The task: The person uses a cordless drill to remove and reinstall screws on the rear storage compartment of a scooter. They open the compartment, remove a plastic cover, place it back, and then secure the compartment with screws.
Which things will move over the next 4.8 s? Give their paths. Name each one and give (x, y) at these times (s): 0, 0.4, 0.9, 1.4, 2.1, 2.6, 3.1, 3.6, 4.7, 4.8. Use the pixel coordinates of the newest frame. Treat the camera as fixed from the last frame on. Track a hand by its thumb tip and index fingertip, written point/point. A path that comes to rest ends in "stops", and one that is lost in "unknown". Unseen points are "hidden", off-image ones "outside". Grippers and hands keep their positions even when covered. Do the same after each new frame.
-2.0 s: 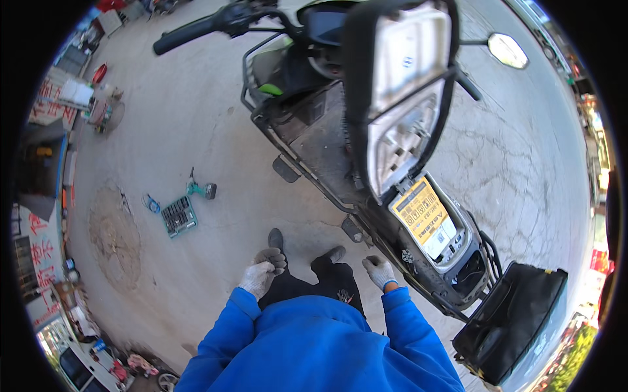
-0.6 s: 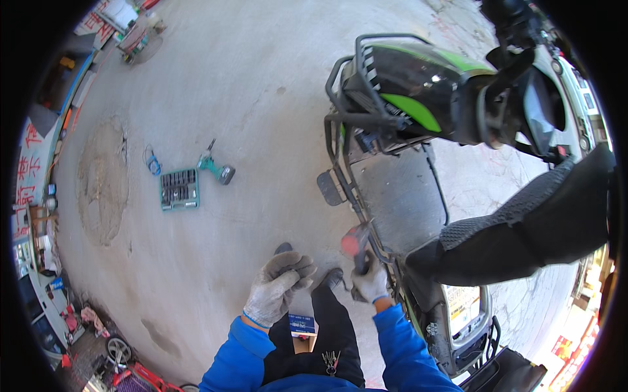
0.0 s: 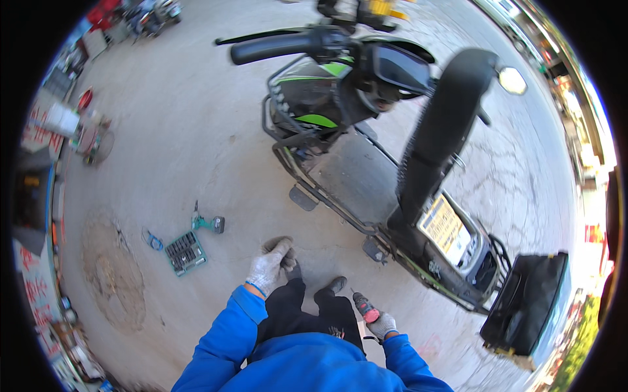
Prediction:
red and gray cordless drill: (366, 310) (352, 333) (272, 359) (226, 339) (237, 360) (320, 367) (430, 353) (456, 300) (475, 292) (470, 298)
left hand: (286, 241)/(290, 242) (330, 249)/(334, 244) (349, 319)/(345, 317) (315, 339)/(315, 334) (317, 316)/(313, 312) (289, 240)/(284, 239) (309, 245)/(305, 245) (325, 261)/(319, 258) (411, 236)/(407, 229) (409, 238)/(407, 231)
right hand: (366, 319)/(370, 314) (346, 339)/(348, 333) (267, 363)/(266, 362) (222, 338)/(220, 337) (229, 359)/(226, 357) (311, 364)/(314, 365) (426, 344)/(426, 344) (452, 301)/(447, 302) (468, 296)/(465, 299) (464, 300)/(461, 303)

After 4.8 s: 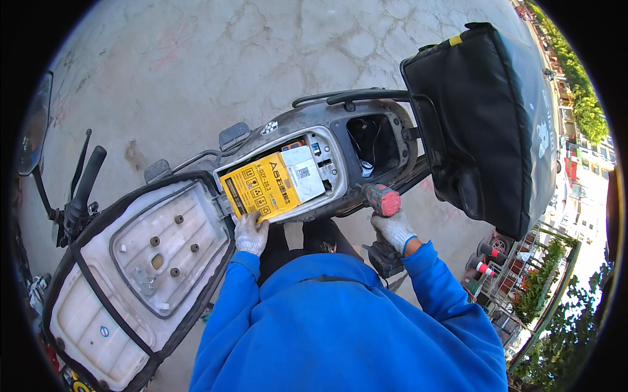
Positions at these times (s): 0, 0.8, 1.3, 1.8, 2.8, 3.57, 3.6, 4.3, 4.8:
red and gray cordless drill: (383, 203) (389, 204) (390, 207) (393, 208) (375, 140) (374, 123) (374, 123) (375, 131) (376, 134)
left hand: (265, 222)/(257, 215) (298, 217)/(292, 205) (351, 192)/(351, 184) (352, 193)/(351, 186) (310, 165)/(312, 152) (307, 159)/(308, 159) (307, 158)/(309, 159) (340, 139)/(332, 130) (338, 133)/(332, 128)
right hand: (375, 218)/(375, 222) (381, 219)/(380, 221) (383, 223)/(382, 222) (388, 225)/(384, 219) (368, 160)/(368, 159) (372, 145)/(374, 144) (371, 145)/(374, 145) (371, 151)/(371, 153) (372, 155)/(371, 155)

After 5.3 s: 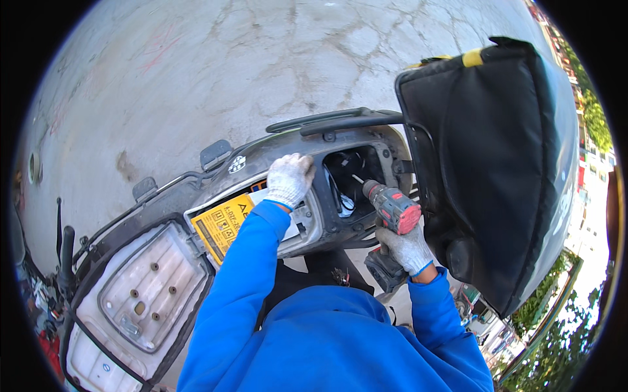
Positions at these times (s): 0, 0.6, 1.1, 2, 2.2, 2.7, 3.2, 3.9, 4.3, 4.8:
red and gray cordless drill: (394, 211) (419, 227) (416, 234) (418, 229) (416, 229) (422, 229) (424, 230) (417, 234) stops
left hand: (314, 169)/(309, 164) (307, 165)/(300, 160) (306, 166)/(299, 163) (304, 164)/(298, 160) (305, 167)/(299, 161) (304, 167)/(298, 162) (304, 166)/(300, 162) (302, 168)/(297, 160) (311, 164)/(309, 156) (387, 208)/(390, 198)
right hand: (380, 232)/(380, 225) (401, 241)/(401, 237) (398, 249)/(398, 243) (399, 239)/(398, 242) (400, 243)/(401, 244) (404, 242)/(403, 243) (406, 245)/(405, 244) (400, 249)/(400, 247) (401, 253)/(401, 250) (401, 256)/(401, 250)

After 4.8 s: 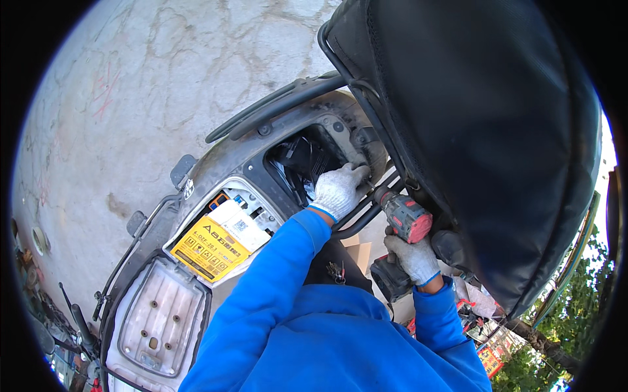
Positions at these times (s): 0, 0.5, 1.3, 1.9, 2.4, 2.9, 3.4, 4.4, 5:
red and gray cordless drill: (405, 219) (405, 226) (379, 147) (371, 131) (374, 132) (382, 140) (383, 144) (396, 196) (321, 205)
left hand: (364, 186)/(365, 173) (358, 180)/(352, 175) (216, 162)/(229, 180) (236, 153)/(235, 165) (240, 154)/(238, 164) (276, 153)/(267, 156) (330, 129)/(334, 122) (257, 160)/(260, 158) (254, 171)/(252, 162)
right hand: (387, 242)/(387, 234) (386, 247)/(388, 234) (360, 176)/(359, 169) (363, 163)/(364, 162) (363, 163)/(364, 163) (366, 169)/(366, 167) (366, 175)/(367, 172) (376, 229)/(368, 210) (310, 234)/(312, 210)

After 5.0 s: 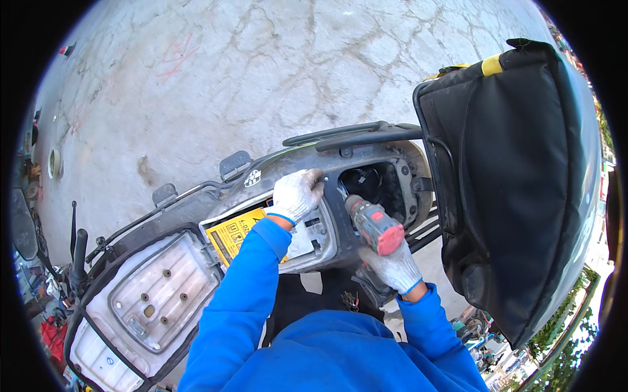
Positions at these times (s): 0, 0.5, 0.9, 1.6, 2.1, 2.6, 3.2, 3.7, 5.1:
red and gray cordless drill: (377, 229) (365, 207) (360, 191) (371, 196) (397, 215) (402, 247) (256, 287) (227, 253) (287, 241)
left hand: (322, 184)/(320, 177) (324, 186)/(322, 178) (328, 184)/(328, 178) (336, 185)/(334, 179) (331, 187)/(329, 181) (327, 167)/(323, 170) (177, 291)/(181, 272) (237, 315)/(248, 308) (335, 181)/(319, 177)
right hand: (361, 252)/(366, 233) (356, 232)/(356, 221) (362, 217)/(364, 212) (365, 225)/(369, 212) (384, 244)/(383, 232) (386, 270)/(385, 261) (286, 290)/(277, 263) (244, 253)/(235, 237) (394, 212)/(411, 202)

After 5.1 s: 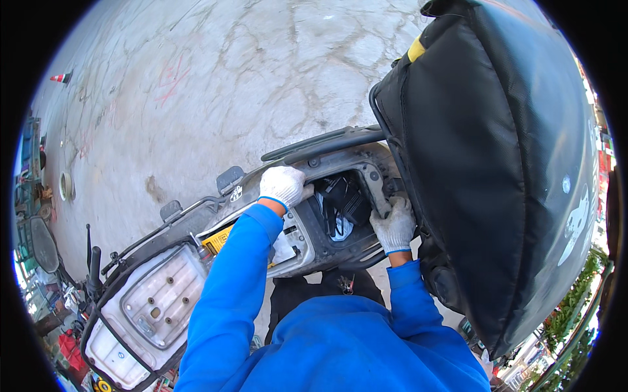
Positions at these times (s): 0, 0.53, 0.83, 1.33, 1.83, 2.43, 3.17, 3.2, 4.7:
left hand: (310, 190)/(296, 187) (310, 190)/(296, 189) (310, 188)/(295, 187) (313, 192)/(289, 191) (312, 190)/(289, 191) (315, 186)/(295, 189) (310, 167)/(309, 178) (311, 166)/(310, 177) (332, 250)/(341, 247)
right hand: (373, 214)/(391, 202) (375, 212)/(392, 200) (375, 210)/(390, 198) (376, 220)/(391, 206) (375, 219)/(386, 204) (381, 213)/(394, 199) (312, 206)/(306, 175) (311, 206)/(305, 176) (308, 179)/(315, 174)

